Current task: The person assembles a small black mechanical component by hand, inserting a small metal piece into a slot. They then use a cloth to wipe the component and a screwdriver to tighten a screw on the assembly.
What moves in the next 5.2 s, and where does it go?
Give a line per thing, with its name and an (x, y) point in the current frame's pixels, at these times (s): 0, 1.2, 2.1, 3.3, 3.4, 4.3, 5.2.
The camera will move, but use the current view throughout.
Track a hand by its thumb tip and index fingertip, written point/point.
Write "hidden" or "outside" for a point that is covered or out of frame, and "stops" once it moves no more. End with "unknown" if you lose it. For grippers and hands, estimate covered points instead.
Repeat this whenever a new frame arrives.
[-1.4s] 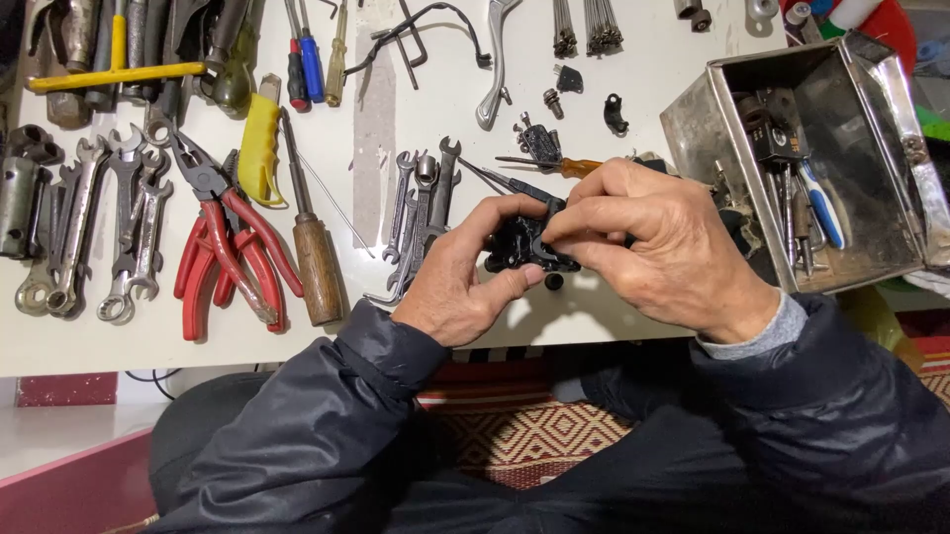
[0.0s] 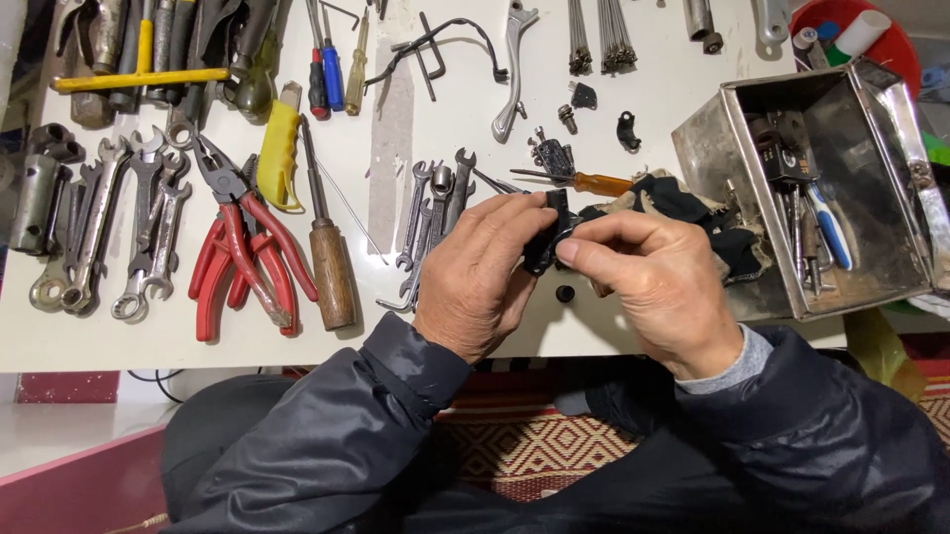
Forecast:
black brake master cylinder: (546, 234) (546, 228) (535, 235) (541, 255) stops
left hand: (519, 251)/(549, 211) (526, 231)/(549, 213) (522, 257)/(527, 208) (535, 270)/(550, 221) (537, 272)/(553, 223) (547, 279)/(562, 229) (544, 277)/(560, 230)
right hand: (559, 247)/(565, 244) (572, 239)/(574, 241) (597, 218)/(595, 219) (591, 228)/(588, 234) (590, 229)/(592, 240) (586, 239)/(585, 246) (586, 242)/(588, 249)

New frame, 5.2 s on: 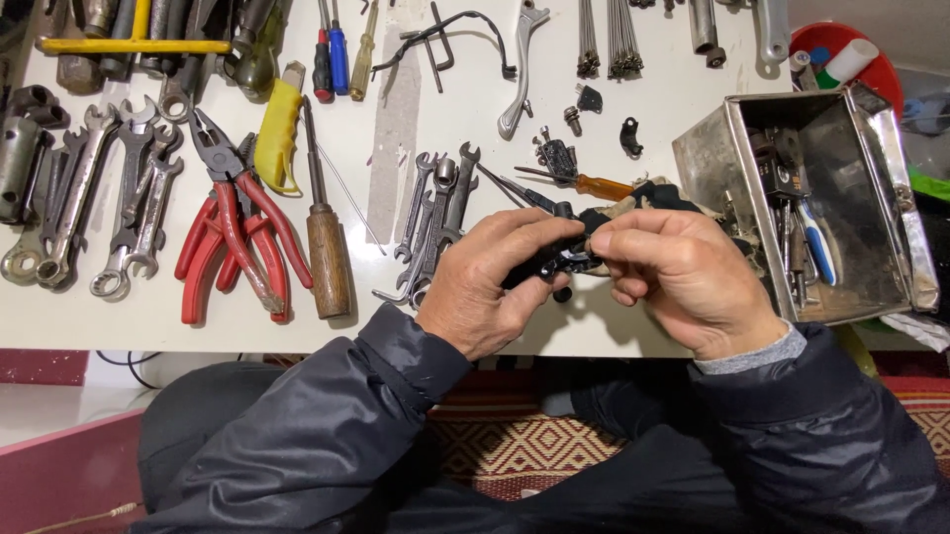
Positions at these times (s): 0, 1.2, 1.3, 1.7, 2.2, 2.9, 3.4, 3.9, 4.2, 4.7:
black brake master cylinder: (558, 255) (558, 235) (556, 235) (558, 241) (559, 245) (559, 245) (556, 246) (558, 246) (557, 246) (564, 238)
left hand: (553, 273)/(574, 226) (537, 260)/(572, 225) (540, 261)/(572, 225) (542, 262)/(570, 223) (564, 264)/(573, 213) (564, 262)/(574, 213) (563, 261)/(571, 216) (562, 262)/(574, 219) (562, 260)/(573, 214) (558, 284)/(569, 215)
right hand: (595, 241)/(596, 249) (591, 232)/(599, 242) (592, 230)/(599, 240) (595, 231)/(621, 250) (600, 241)/(593, 239) (606, 238)/(600, 236) (603, 238)/(598, 238) (595, 246)/(594, 244) (592, 245)/(593, 242) (584, 244)/(585, 241)

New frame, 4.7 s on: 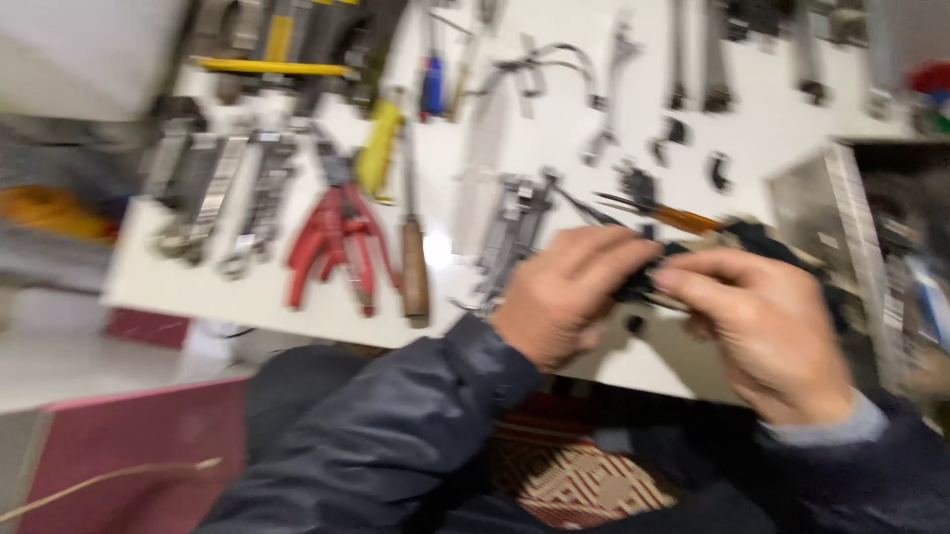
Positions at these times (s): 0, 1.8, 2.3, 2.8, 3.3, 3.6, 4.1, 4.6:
black brake master cylinder: (641, 270) (646, 244) (642, 239) (643, 246) (616, 256) (591, 229) (599, 222) (610, 224)
left hand: (632, 314)/(647, 248) (624, 245)/(659, 250) (626, 242)/(656, 250) (624, 243)/(660, 255) (615, 285)/(623, 225) (611, 253)/(577, 182) (612, 250)/(595, 176) (615, 251)/(607, 190)
right hand: (658, 278)/(658, 275) (686, 289)/(682, 257) unknown

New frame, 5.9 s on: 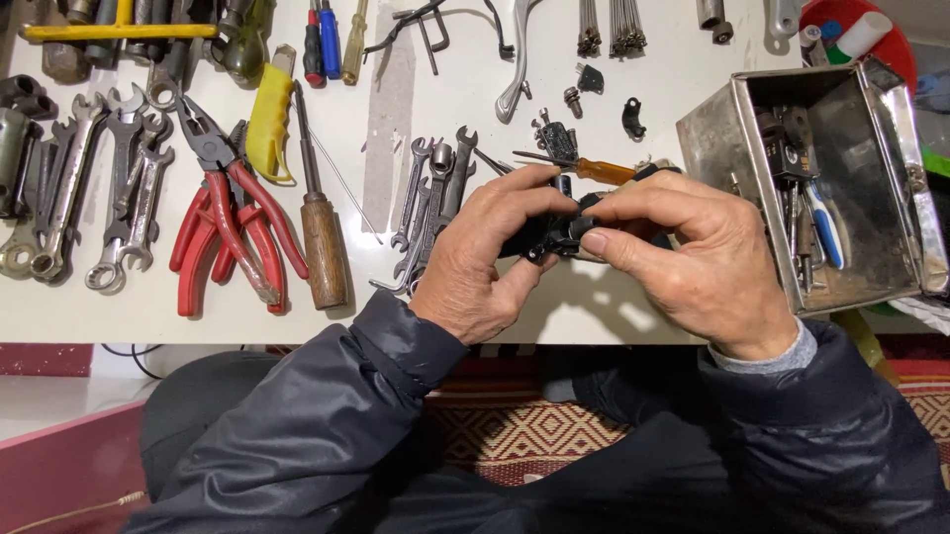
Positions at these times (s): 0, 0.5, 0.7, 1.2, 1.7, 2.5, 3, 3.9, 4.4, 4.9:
black brake master cylinder: (546, 233) (552, 235) (552, 239) (558, 244) (558, 241) (560, 245) (565, 248) (570, 250) (561, 235) (550, 231)
small black rubber cap: (580, 227) (589, 223) (584, 226) (586, 232) (587, 237) (584, 250) (586, 254) hidden hidden hidden
left hand: (536, 255)/(567, 204) (543, 255)/(571, 211) (533, 258)/(572, 218) (531, 272)/(572, 225) (527, 270)/(567, 223) (536, 273)/(565, 226) (535, 282)/(568, 227) (546, 280)/(572, 232) (564, 260)/(561, 212) (557, 259)/(549, 208)
right hand: (584, 238)/(586, 214) (596, 233)/(592, 203) (589, 233)/(590, 214) (590, 236)/(591, 232) (602, 237)/(598, 221) (591, 253)/(591, 229) (599, 253)/(596, 234) (595, 256)/(603, 240) (621, 245)/(613, 205) (593, 277)/(580, 232)

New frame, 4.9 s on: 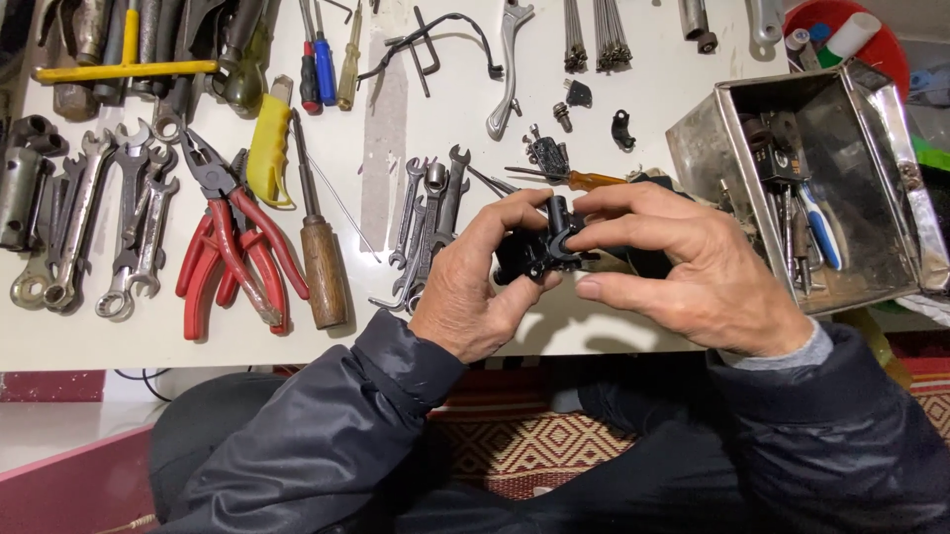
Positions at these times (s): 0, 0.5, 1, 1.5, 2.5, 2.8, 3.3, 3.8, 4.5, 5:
black brake master cylinder: (540, 246) (540, 247) (543, 229) (510, 196) (479, 192) (483, 196) (491, 201) (504, 201) (528, 220) (479, 198)
small metal circlip: hidden hidden hidden (526, 265) (578, 176) (590, 155) (590, 132) stops
black and beige cloth: (647, 258) (647, 258) (647, 258) (632, 234) (678, 242) (678, 242) (678, 242) (651, 242) (547, 277) (633, 258)
left hand: (549, 273)/(539, 225) (550, 271)/(540, 222) (547, 262)/(526, 205) (505, 219)/(492, 162) (481, 207)/(459, 159) (486, 214)/(461, 163) (498, 223)/(472, 165) (505, 216)/(491, 171) (537, 249)/(530, 202) (490, 206)/(473, 166)
right hand: (584, 291)/(569, 246) (584, 297)/(567, 248) (598, 260)/(590, 208) (649, 243)/(659, 240) (528, 266)/(524, 253) (595, 158)/(594, 143) (624, 204)/(632, 174) (711, 221)/(710, 204) (590, 216)/(583, 195) (707, 191)/(704, 151)

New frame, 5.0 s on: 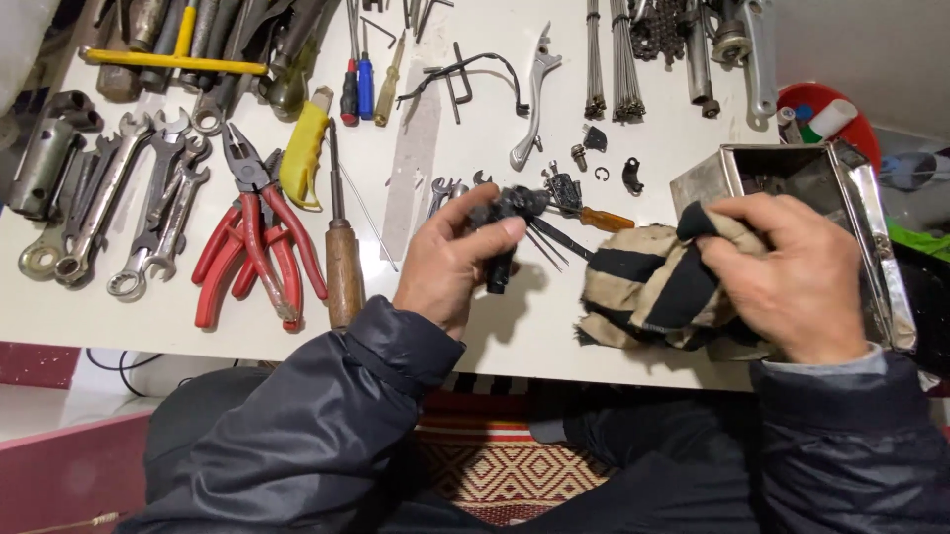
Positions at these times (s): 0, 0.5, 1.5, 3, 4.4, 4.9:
black brake master cylinder: (506, 220) (457, 177) (408, 147) (314, 114) (329, 119) (336, 120)
black and beige cloth: (661, 282) (634, 307) (480, 306) (598, 277) stops
left hand: (520, 227)/(501, 190) (460, 173)/(444, 144) (407, 145)/(393, 118) (305, 110)/(297, 86) (320, 112)/(313, 89) (326, 112)/(321, 87)
right hand: (712, 236)/(711, 200) (640, 318)/(629, 284) (462, 348)/(473, 285) (515, 252)/(511, 259) (434, 259)/(435, 264) (480, 310)/(492, 296)

